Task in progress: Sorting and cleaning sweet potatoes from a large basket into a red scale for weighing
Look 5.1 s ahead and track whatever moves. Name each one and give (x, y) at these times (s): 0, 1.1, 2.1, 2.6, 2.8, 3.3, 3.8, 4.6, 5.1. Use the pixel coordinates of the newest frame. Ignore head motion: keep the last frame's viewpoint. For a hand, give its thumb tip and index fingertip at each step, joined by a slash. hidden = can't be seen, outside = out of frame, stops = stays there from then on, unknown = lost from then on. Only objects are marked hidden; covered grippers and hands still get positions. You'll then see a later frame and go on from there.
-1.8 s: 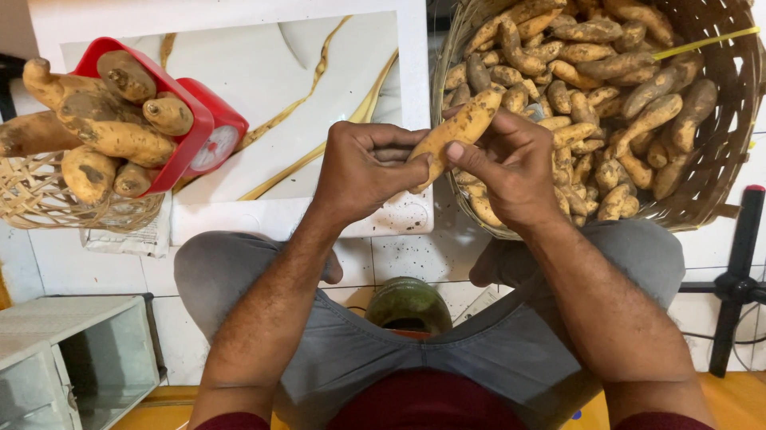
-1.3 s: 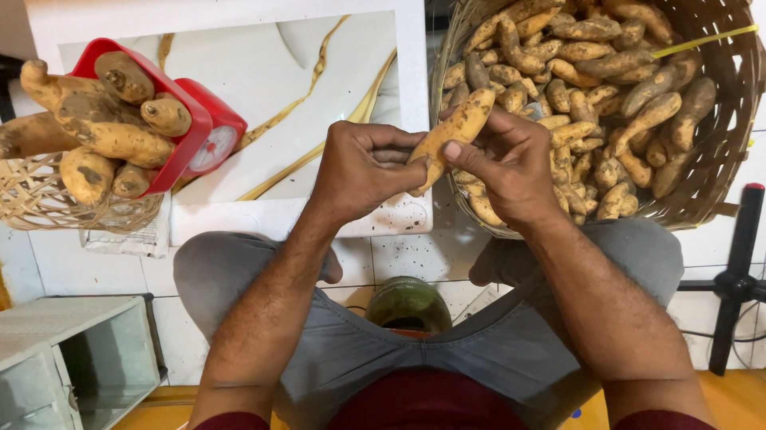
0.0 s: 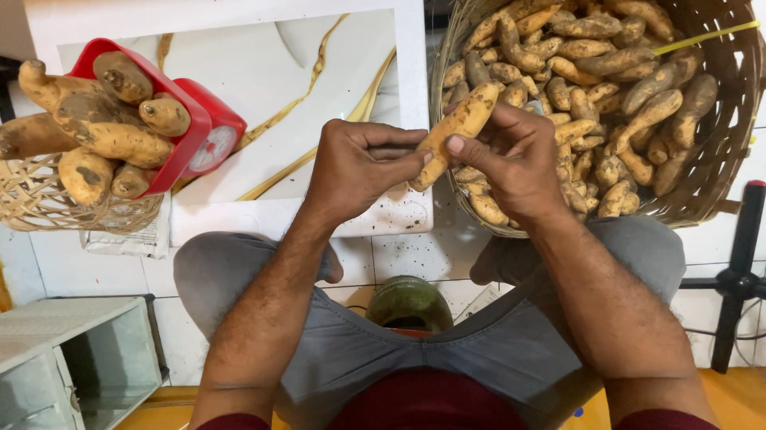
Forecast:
left hand: (418, 160)/(417, 134) (415, 163)/(412, 140) (422, 158)/(414, 140) (404, 144)/(403, 136) (414, 160)/(417, 132) (411, 163)/(414, 137) (415, 163)/(414, 143) (422, 168)/(416, 146) (424, 177)/(417, 152)
right hand: (449, 137)/(451, 119) (442, 143)/(448, 123) (440, 147)/(447, 124) (452, 134)/(455, 117) (450, 136)/(454, 120) (440, 143)/(447, 123) stops

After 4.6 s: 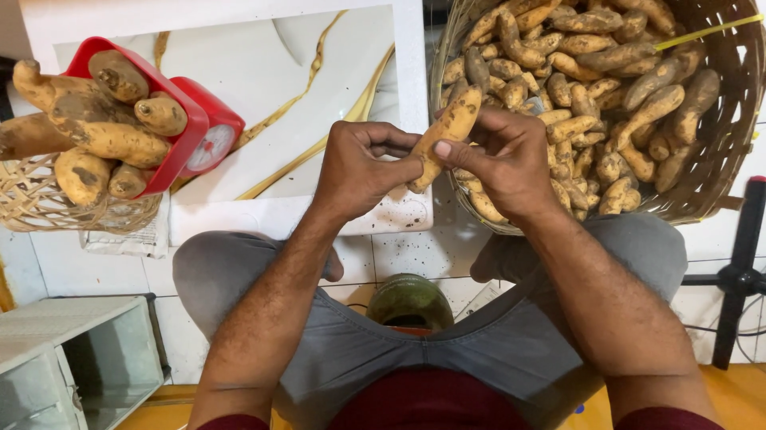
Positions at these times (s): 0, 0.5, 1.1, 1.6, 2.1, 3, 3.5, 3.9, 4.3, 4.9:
elongated yellow-orange sweet potato: (448, 135) (447, 135) (446, 135) (448, 135) (448, 135) (446, 136) (445, 135) (458, 122) stops
left hand: (422, 165)/(416, 143) (424, 174)/(417, 149) (427, 175)/(418, 150) (426, 174)/(417, 149) (426, 178)/(416, 151) (427, 167)/(416, 150) (424, 166)/(415, 146) (415, 147)/(415, 135) (425, 137)/(422, 124) (410, 127)/(417, 128)
right hand: (439, 145)/(444, 125) (439, 146)/(441, 121) (439, 142)/(441, 121) (440, 144)/(442, 119) (441, 145)/(443, 120) (440, 143)/(444, 119) (438, 143)/(443, 120) (452, 129)/(459, 106) (447, 131)/(461, 97) (444, 132)/(462, 97)

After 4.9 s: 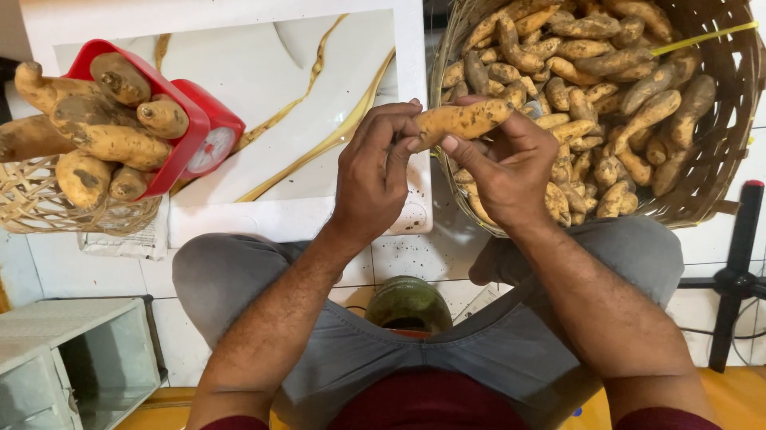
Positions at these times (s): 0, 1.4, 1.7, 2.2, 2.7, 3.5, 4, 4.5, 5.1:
elongated yellow-orange sweet potato: (460, 122) (466, 115) (472, 116) (475, 123) (481, 125) (480, 125) (480, 125) (473, 132) (445, 133)
left hand: (411, 131)/(418, 132) (426, 141)/(416, 126) (407, 132)/(404, 124) (442, 154)/(429, 120) (405, 130)/(415, 122) (393, 131)/(403, 139) (416, 139)/(414, 138) (406, 132)/(416, 140) (414, 141)/(413, 110)
right hand: (444, 136)/(462, 102) (457, 126)/(469, 93) (469, 123)/(477, 94) (474, 120)/(490, 107) (474, 115)/(494, 104) (473, 116)/(497, 103) (470, 117)/(497, 104) (456, 131)/(490, 114) (447, 158)/(456, 129)

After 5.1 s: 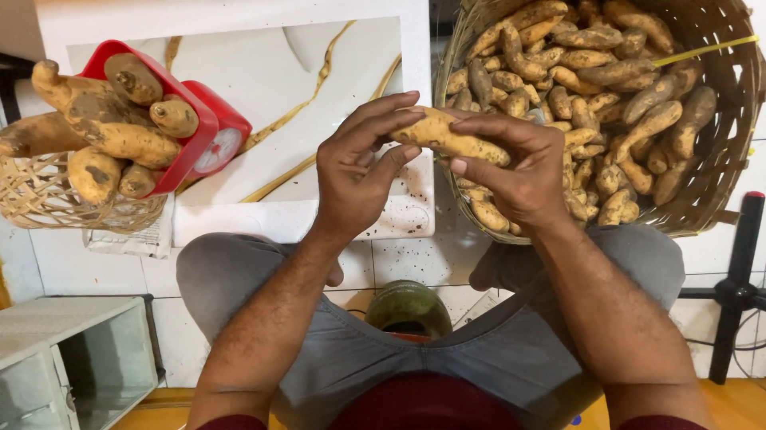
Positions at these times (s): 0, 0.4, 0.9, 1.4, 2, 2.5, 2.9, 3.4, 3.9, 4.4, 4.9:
elongated yellow-orange sweet potato: (449, 136) (446, 142) (448, 140) (449, 141) (448, 143) (454, 141) (450, 142) (450, 147) (447, 149) stops
left hand: (417, 144)/(418, 113) (433, 158)/(417, 115) (423, 148)/(421, 137) (418, 146)/(420, 140) (418, 147)/(414, 147) (428, 152)/(428, 134) (417, 142)/(409, 135) (408, 141)/(407, 105) (412, 153)/(417, 107) (398, 149)/(413, 117) (387, 155)/(409, 117)
right hand: (450, 160)/(459, 133) (439, 165)/(451, 119) (442, 160)/(464, 124) (441, 154)/(464, 127) (440, 155)/(464, 132) (444, 154)/(472, 126) (441, 157)/(466, 127) (438, 164)/(466, 133) (434, 173)/(461, 128) (433, 169)/(458, 132) (432, 169)/(455, 134)

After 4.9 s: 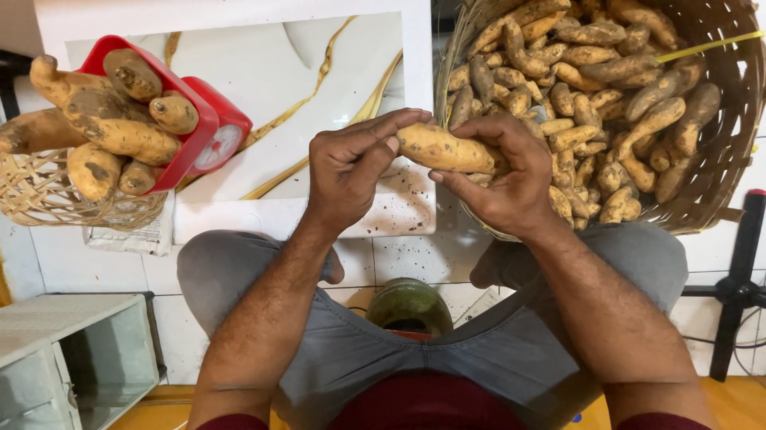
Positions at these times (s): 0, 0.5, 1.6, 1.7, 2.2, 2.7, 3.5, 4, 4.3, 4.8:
left hand: (390, 153)/(413, 115) (393, 143)/(413, 118) (403, 154)/(413, 122) (399, 155)/(413, 122) (400, 157)/(412, 125) (398, 158)/(412, 124) (427, 165)/(422, 128) (426, 166)/(421, 128) (417, 165)/(420, 129) (388, 122)/(398, 113)
right hand: (435, 168)/(459, 132) (431, 166)/(455, 133) (433, 165)/(451, 139) (433, 167)/(452, 139) (432, 168)/(449, 140) (431, 166)/(449, 140) (434, 155)/(435, 150) (433, 156)/(436, 151) (432, 156)/(437, 153) (440, 157)/(449, 141)

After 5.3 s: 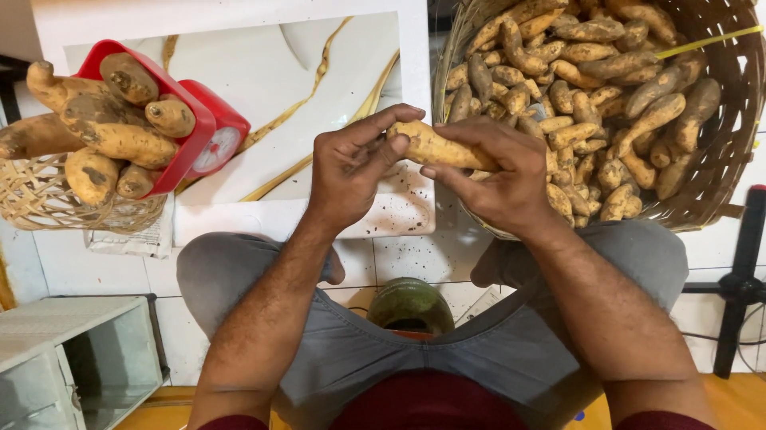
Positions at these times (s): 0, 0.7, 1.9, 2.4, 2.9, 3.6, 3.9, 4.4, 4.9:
elongated yellow-orange sweet potato: (440, 147) (436, 153) (428, 156) (425, 154) (441, 158) (438, 167) (436, 167) (438, 145) (444, 151)
left hand: (402, 141)/(407, 116) (403, 133)/(411, 124) (395, 132)/(408, 116) (402, 134)/(402, 112) (416, 152)/(408, 141) (401, 147)/(407, 154) (400, 143)/(406, 155) (407, 149)/(410, 142) (411, 158)/(410, 151)
right hand: (430, 163)/(439, 135) (421, 173)/(436, 150) (453, 166)/(418, 132) (451, 186)/(413, 141) (419, 188)/(427, 152) (420, 200)/(423, 185) (419, 200)/(420, 184) (450, 159)/(426, 137) (431, 166)/(446, 126)

